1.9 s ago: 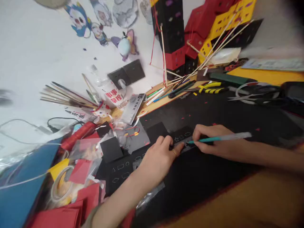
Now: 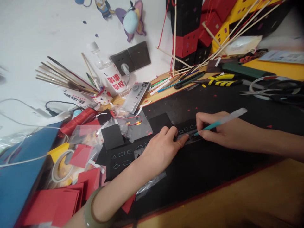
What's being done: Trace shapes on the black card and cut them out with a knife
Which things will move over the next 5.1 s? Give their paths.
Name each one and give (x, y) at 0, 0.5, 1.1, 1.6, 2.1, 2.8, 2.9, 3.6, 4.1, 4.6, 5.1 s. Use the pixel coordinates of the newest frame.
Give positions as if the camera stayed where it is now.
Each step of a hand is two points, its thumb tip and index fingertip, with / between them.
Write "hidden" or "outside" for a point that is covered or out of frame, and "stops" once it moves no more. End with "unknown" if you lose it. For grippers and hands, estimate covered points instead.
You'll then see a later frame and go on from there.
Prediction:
teal pen with clear cap: (220, 122) (213, 117) (201, 112) (201, 114) (202, 113) (203, 112) (204, 112) (237, 123) (258, 114) (244, 124) (239, 125)
grey shape stencil ruler: (177, 143) (177, 143) (177, 143) (177, 143) (177, 144) (177, 144) (177, 143) (180, 141) stops
right hand: (201, 132)/(204, 133) (199, 129)/(202, 131) (197, 126)/(199, 128) (197, 128)/(199, 129) (197, 128)/(198, 129) (196, 128)/(198, 127) (195, 127)/(198, 127) (208, 121)/(203, 120) (212, 125)/(215, 126) (207, 129)/(217, 129) (205, 131)/(214, 130)

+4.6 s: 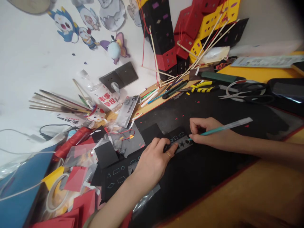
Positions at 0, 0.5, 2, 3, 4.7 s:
teal pen with clear cap: (220, 129) (217, 130) (202, 148) hidden hidden
long black card with traced shapes: (140, 158) (140, 158) (129, 158) (156, 153) (170, 129)
left hand: (171, 153)/(178, 144) (171, 153)/(178, 144) (163, 160)/(162, 136) (112, 189)/(114, 150) (219, 180)/(216, 169)
right hand: (192, 136)/(199, 135) (191, 138)/(197, 137) (186, 150)/(174, 138) unknown

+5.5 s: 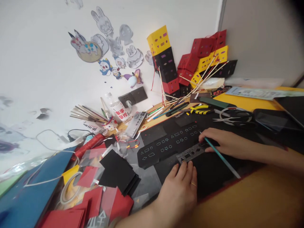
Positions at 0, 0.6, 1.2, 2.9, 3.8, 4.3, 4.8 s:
teal pen with clear cap: (221, 157) (225, 152) (224, 154) (227, 162) (211, 174) (228, 175) (220, 173)
grey shape stencil ruler: (189, 154) (194, 149) (191, 151) (187, 162) (184, 163) (182, 156) (181, 154)
left hand: (195, 182)/(195, 168) (193, 181)/(195, 168) (190, 175)/(187, 159) (165, 180)/(167, 168) (161, 187)/(168, 170) (160, 170)/(168, 161) (174, 164)/(179, 155)
right hand: (206, 151)/(201, 143) (208, 146)/(204, 138) (206, 149)/(201, 140) (208, 156)/(203, 154) (210, 181)/(199, 178) (214, 163)/(203, 160) (206, 162)/(198, 158)

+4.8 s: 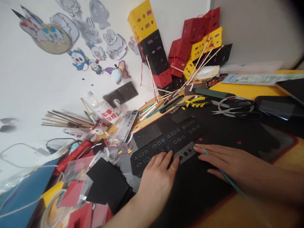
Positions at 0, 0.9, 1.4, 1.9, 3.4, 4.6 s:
teal pen with clear cap: (227, 177) (226, 172) (226, 170) (205, 145) (221, 148) (223, 145)
grey shape stencil ruler: (181, 156) (181, 155) (184, 156) (183, 153) stops
left hand: (174, 168)/(179, 157) (173, 168)/(179, 161) (178, 167)/(179, 160) (177, 163)/(179, 156) (172, 162)/(178, 155) (172, 163)/(181, 157)
right hand: (209, 164)/(199, 159) (210, 164)/(202, 159) (213, 163)/(204, 158) (210, 149)/(200, 152) (204, 146)/(199, 144) (203, 146)/(199, 139)

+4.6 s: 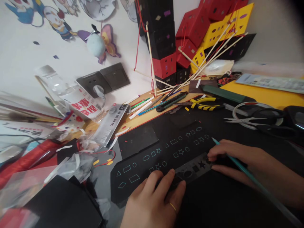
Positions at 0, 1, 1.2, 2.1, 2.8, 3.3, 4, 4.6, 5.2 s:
teal pen with clear cap: (249, 175) (250, 178) (253, 181) (227, 161) (220, 164) (191, 152) (207, 159) (191, 145) (236, 163)
grey shape stencil ruler: (186, 173) (184, 173) (185, 174) (183, 176) (182, 175) (179, 179) (180, 177) (183, 177) (184, 175)
right hand: (214, 168)/(211, 158) (213, 169)/(207, 159) (212, 168)/(205, 158) (190, 170)/(202, 173) (191, 171)/(200, 174) (184, 171)/(186, 171) (188, 174)/(197, 173) (182, 165)/(187, 164) (204, 168)/(209, 172)

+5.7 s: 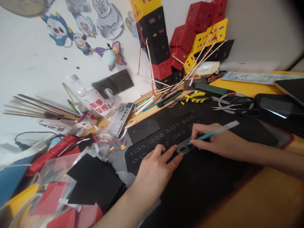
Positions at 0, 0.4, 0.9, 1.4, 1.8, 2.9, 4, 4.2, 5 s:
teal pen with clear cap: (213, 133) (197, 130) (191, 131) (216, 118) (222, 130) (225, 133) (213, 124) (208, 120) (206, 121)
right hand: (193, 141)/(197, 143) (190, 141)/(194, 142) (187, 138)/(189, 140) (197, 134)/(201, 133) (198, 139)/(202, 139) (198, 141)/(204, 141) (200, 137)/(203, 137) (199, 136)/(202, 136) (197, 138)/(200, 137)

